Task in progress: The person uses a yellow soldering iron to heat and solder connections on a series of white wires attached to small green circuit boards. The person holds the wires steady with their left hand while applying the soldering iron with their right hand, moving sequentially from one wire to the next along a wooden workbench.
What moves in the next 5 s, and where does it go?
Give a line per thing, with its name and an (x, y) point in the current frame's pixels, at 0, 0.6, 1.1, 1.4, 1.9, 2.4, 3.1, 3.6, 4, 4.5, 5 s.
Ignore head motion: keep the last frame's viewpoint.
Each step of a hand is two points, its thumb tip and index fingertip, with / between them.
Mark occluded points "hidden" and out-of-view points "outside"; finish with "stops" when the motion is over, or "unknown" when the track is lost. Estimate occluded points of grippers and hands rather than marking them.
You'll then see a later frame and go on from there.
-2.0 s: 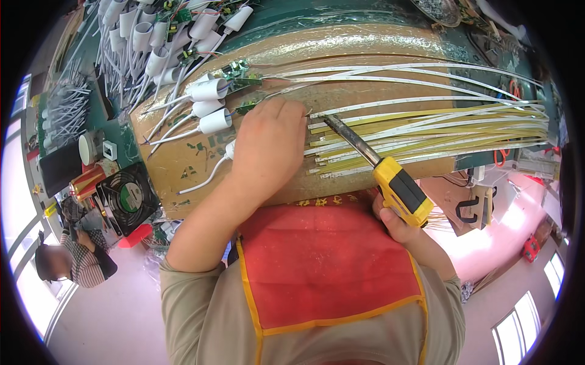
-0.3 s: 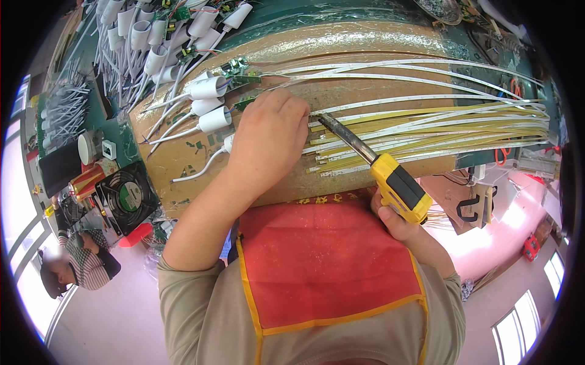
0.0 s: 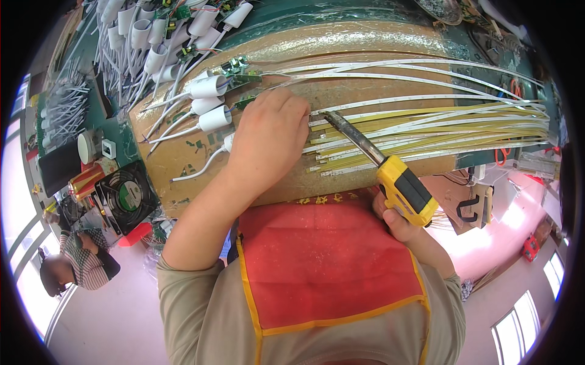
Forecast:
yellow soldering iron: (395, 175) (396, 175) (395, 174) (394, 173) (394, 173) (394, 173) (390, 173) (408, 172) (423, 158) (441, 161) (444, 144)
right hand: (379, 215)/(381, 206) (380, 212)/(382, 208) (379, 210)/(380, 205) (379, 211)/(379, 205) (379, 210)/(380, 203) (378, 211)/(380, 198) (378, 210)/(378, 185) (385, 210)/(387, 203) (399, 195)/(400, 185) (415, 201)/(413, 163) (425, 178)/(420, 141)

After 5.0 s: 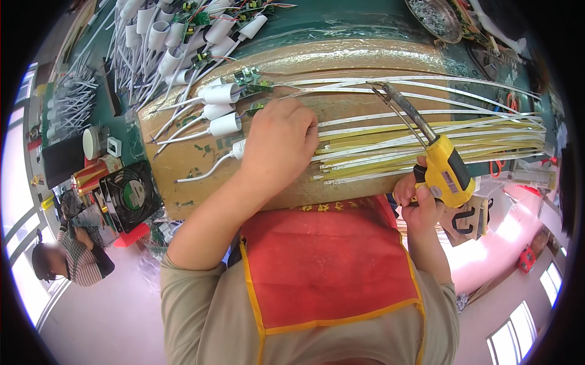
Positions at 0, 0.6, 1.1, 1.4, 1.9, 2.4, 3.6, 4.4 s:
yellow soldering iron: (441, 157) (441, 156) (439, 155) (440, 155) (440, 154) (435, 158) (392, 193) (388, 189)
white driver housing with cable and circuit board: hidden hidden hidden (162, 68) (188, 165) (213, 175) (223, 186) (222, 186)
long white LED strip with yellow back: (428, 112) (418, 89) stops
left hand: (310, 128)/(309, 124) (276, 120)/(284, 106) (206, 67)/(201, 52) (150, 59)/(133, 50) (266, 150)/(266, 140) (296, 140)/(298, 133) (304, 139)/(304, 136) (302, 139)/(303, 136)
right hand: (422, 189)/(417, 154) (423, 189)/(417, 153) (421, 189)/(416, 154) (421, 189)/(415, 153) (421, 189)/(415, 153) (416, 194)/(411, 156) (373, 225)/(377, 211) (375, 219)/(377, 198)

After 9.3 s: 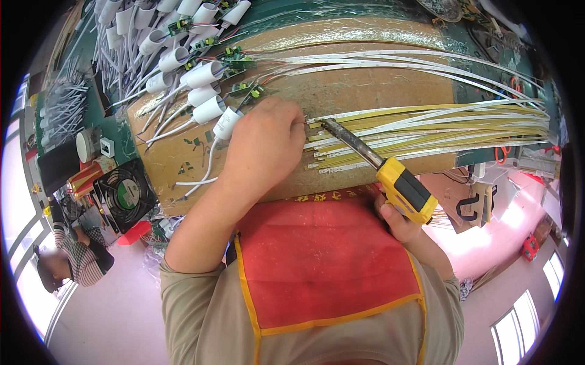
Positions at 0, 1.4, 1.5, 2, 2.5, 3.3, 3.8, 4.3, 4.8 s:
yellow soldering iron: (394, 177) (398, 178) (398, 178) (392, 178) (390, 178) (433, 156) (429, 155) (428, 156) (439, 165)
white driver housing with cable and circuit board: (212, 181) (213, 181) (214, 181) (212, 181) (211, 181) (211, 182) (211, 182) (210, 182) (176, 161)
long white LED strip with yellow back: (420, 106) (420, 106) (420, 106) (420, 106) (420, 106) (420, 106) (420, 106) (425, 108) (427, 87)
long white LED strip with yellow back: (420, 109) (420, 109) (420, 109) (420, 109) (420, 109) (420, 109) (420, 109) (420, 109) (428, 91)
right hand: (379, 209)/(380, 184) (382, 208)/(386, 182) (382, 208)/(385, 182) (377, 208)/(379, 190) (379, 205)/(378, 192) (409, 189)/(413, 152) (404, 187)/(409, 151) (404, 186)/(409, 150) (414, 192)/(415, 153)

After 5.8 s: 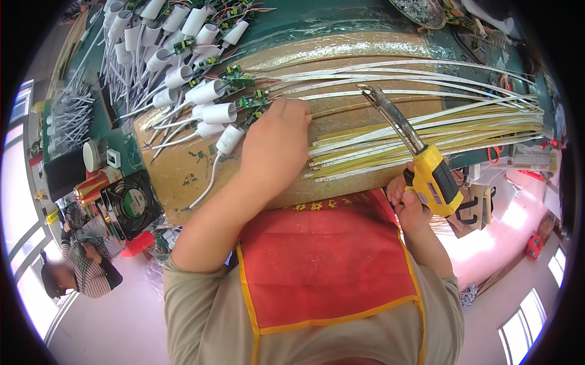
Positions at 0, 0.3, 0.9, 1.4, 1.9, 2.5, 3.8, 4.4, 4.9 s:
yellow soldering iron: (429, 166) (430, 166) (429, 165) (427, 165) (428, 166) (427, 163) (379, 178) (377, 177) (386, 177)
white driver housing with cable and circuit board: (179, 77) (179, 77) hidden hidden (165, 94) (223, 155) (221, 150) stops
long white LED strip with yellow back: (422, 99) (422, 105) (408, 104) stops
left hand: (307, 120)/(303, 116) (308, 125)/(303, 120) (215, 54)/(208, 50) (216, 70)/(216, 64) (180, 73)/(180, 63) (280, 157)/(282, 155) (284, 151)/(293, 129) (284, 146)/(294, 130) (284, 146)/(294, 132)
right hand: (407, 195)/(406, 159) (407, 195)/(406, 159) (406, 194)/(407, 157) (406, 194)/(406, 158) (406, 194)/(407, 158) (405, 193)/(406, 158) (370, 207)/(371, 199) (370, 206)/(369, 197) (372, 211)/(372, 199)

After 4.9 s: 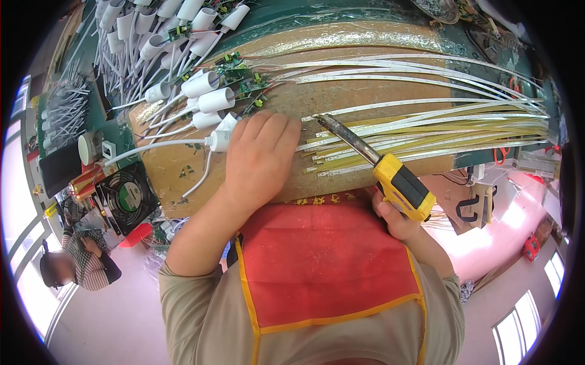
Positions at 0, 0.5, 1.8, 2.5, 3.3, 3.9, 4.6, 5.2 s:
yellow soldering iron: (391, 172) (387, 172) (387, 171) (386, 172) (384, 173) (378, 171) (393, 183) (384, 178)
right hand: (375, 207)/(376, 194) (371, 207)/(375, 191) (371, 205)/(375, 188) (372, 204)/(375, 186) (375, 204)/(375, 183) (366, 206)/(372, 187) (375, 225)/(378, 204) (371, 213)/(376, 200)

